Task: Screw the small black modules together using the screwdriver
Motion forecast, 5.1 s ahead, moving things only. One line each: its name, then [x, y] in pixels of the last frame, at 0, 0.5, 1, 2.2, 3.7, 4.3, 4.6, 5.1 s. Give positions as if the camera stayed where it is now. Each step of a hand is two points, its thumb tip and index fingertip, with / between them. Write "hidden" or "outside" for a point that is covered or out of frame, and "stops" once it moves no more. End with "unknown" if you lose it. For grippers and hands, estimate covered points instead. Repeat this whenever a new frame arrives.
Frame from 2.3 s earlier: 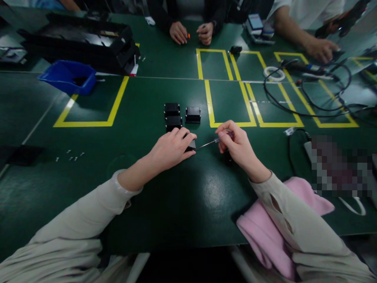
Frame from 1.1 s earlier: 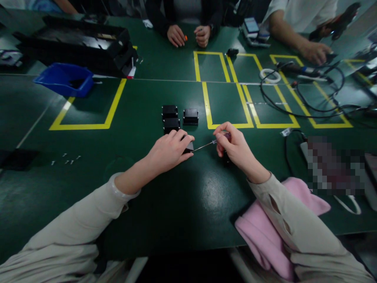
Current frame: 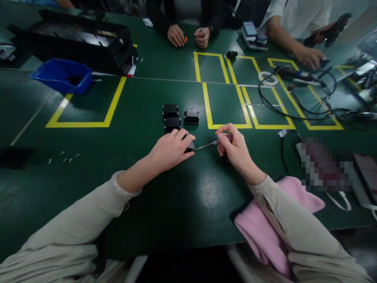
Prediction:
right hand: [213, 132]/[219, 135] [216, 132]/[219, 137] [214, 133]/[219, 138] [215, 136]/[219, 142] stops

